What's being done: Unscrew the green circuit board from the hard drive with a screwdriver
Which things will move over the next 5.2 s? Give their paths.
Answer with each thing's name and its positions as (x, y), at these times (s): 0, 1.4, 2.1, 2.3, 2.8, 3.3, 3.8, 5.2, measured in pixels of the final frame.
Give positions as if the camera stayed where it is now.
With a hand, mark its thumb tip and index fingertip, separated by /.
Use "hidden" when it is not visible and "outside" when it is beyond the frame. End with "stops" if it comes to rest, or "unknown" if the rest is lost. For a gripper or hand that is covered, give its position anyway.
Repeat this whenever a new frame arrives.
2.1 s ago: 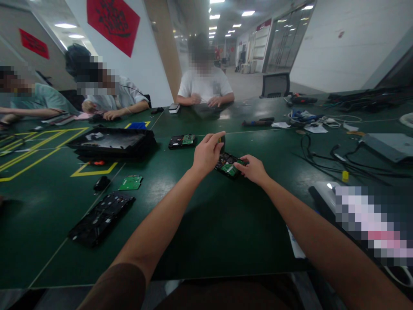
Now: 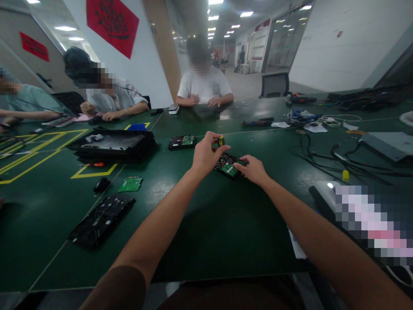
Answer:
left hand: (227, 146)/(221, 137) (217, 142)/(222, 134) (224, 145)/(224, 136) (221, 143)/(224, 135) (225, 147)/(222, 136) stops

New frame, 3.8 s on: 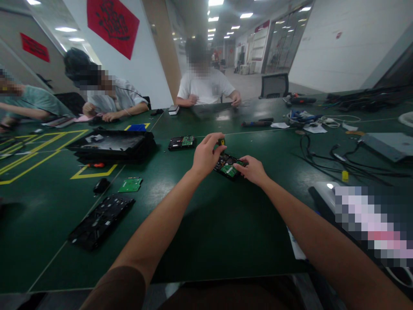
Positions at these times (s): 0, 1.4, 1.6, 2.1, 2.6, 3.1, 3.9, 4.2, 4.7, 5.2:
black and yellow screwdriver: (221, 144) (217, 142) (219, 142) (218, 143) (218, 142) (218, 144) (213, 149) (215, 150) stops
left hand: (223, 146)/(225, 136) (226, 146)/(220, 138) (222, 144)/(223, 136) (228, 147)/(222, 139) (220, 144)/(222, 136) (227, 142)/(223, 141) (214, 139)/(219, 142) (216, 139)/(220, 143) (221, 139)/(224, 144) (222, 139)/(226, 145)

